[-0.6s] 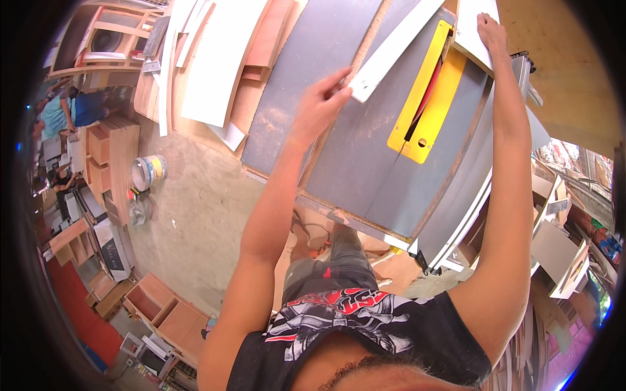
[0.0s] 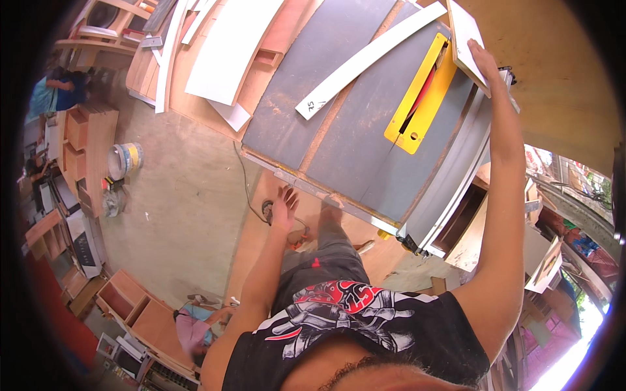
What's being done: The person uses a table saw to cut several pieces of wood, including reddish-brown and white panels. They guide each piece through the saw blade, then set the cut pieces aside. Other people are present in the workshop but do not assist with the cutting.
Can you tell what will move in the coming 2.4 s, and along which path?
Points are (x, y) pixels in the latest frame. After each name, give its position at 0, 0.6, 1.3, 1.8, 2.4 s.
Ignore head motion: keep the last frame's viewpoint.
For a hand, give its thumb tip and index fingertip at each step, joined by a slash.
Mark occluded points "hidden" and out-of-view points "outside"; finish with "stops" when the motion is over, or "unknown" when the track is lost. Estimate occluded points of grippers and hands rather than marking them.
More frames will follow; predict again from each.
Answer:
white-faced rectangular wood panel: (466, 44) (463, 40) (460, 35) outside outside
left hand: (281, 189)/(286, 185) (277, 149)/(284, 141) (243, 225)/(248, 223) (222, 207)/(228, 202) (145, 68)/(179, 52)

